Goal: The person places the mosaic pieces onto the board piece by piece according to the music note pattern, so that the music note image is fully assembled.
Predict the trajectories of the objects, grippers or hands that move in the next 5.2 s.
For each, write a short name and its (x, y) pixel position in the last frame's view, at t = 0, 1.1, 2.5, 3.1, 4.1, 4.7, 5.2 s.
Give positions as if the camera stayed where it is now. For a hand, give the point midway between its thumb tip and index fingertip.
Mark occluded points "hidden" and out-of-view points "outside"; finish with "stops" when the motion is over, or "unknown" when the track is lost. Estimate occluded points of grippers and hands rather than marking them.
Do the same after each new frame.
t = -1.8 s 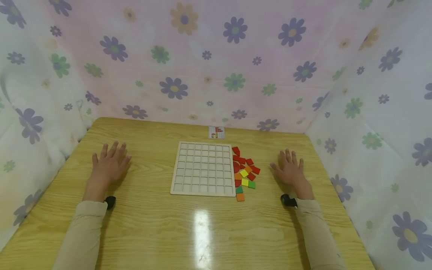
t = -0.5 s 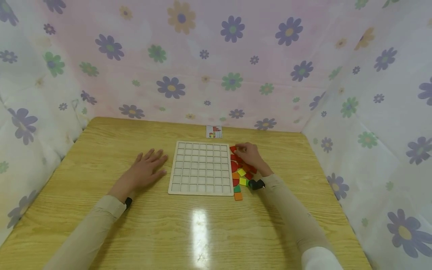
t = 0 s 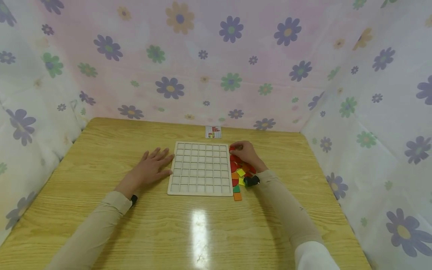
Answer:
red square tile: (232, 148) (233, 145) (212, 153) (206, 147) (202, 147) stops
right hand: (234, 149) (234, 147) (217, 153) (211, 147) (207, 146) stops

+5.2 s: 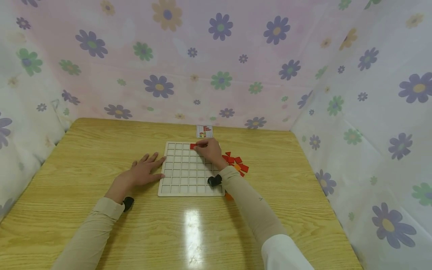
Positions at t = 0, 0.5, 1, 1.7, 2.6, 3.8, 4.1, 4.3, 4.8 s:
red triangle tile: (228, 154) (228, 154) (228, 154) (228, 154) (228, 154) (224, 151) (223, 150) (223, 150) (216, 151)
right hand: (198, 146) (199, 145) (212, 143) (234, 152) (233, 155) (226, 153) (224, 152) (224, 152) (217, 153)

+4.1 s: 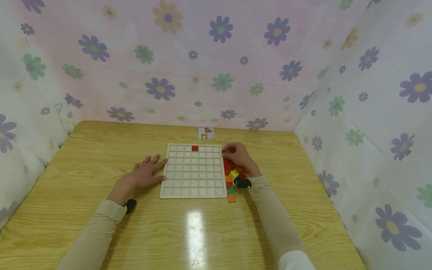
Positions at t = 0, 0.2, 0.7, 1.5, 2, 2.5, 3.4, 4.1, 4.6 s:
red triangle tile: (225, 151) (224, 151) (217, 152) (205, 152) (204, 149) stops
right hand: (226, 154) (225, 153) (218, 155) (208, 152) (207, 148) stops

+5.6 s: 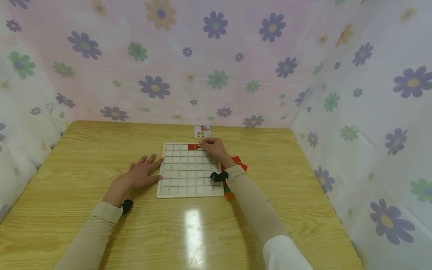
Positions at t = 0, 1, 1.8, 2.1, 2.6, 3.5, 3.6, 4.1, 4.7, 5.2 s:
red square tile: hidden (228, 159) (228, 159) (229, 158) (229, 158) (231, 153) (231, 152) (221, 154) (204, 162) (196, 154)
right hand: (204, 142) (233, 154) (234, 156) (234, 158) (235, 159) (236, 154) (236, 153) (226, 154) (208, 162) (200, 154)

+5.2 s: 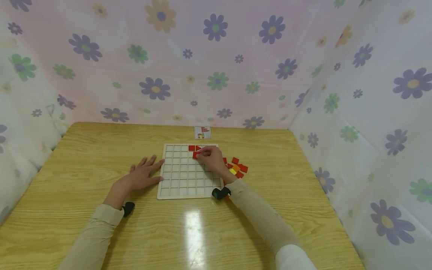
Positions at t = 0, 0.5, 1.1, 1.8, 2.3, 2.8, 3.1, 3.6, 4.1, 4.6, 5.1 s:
right hand: (200, 155) (198, 153) (197, 153) (197, 154) (196, 155) (205, 151) (219, 150) (238, 154) (239, 161) (239, 160) (238, 156)

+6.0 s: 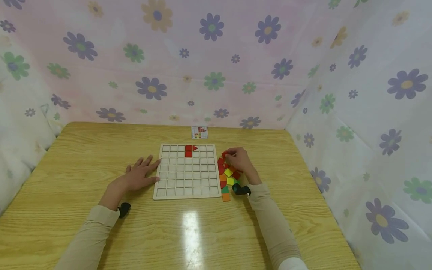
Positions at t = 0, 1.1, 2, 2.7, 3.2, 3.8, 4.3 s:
red square tile: (225, 155) (201, 158) (198, 154) stops
right hand: (229, 155) (207, 158) (203, 154) (201, 154) (201, 154) (202, 151) (218, 150)

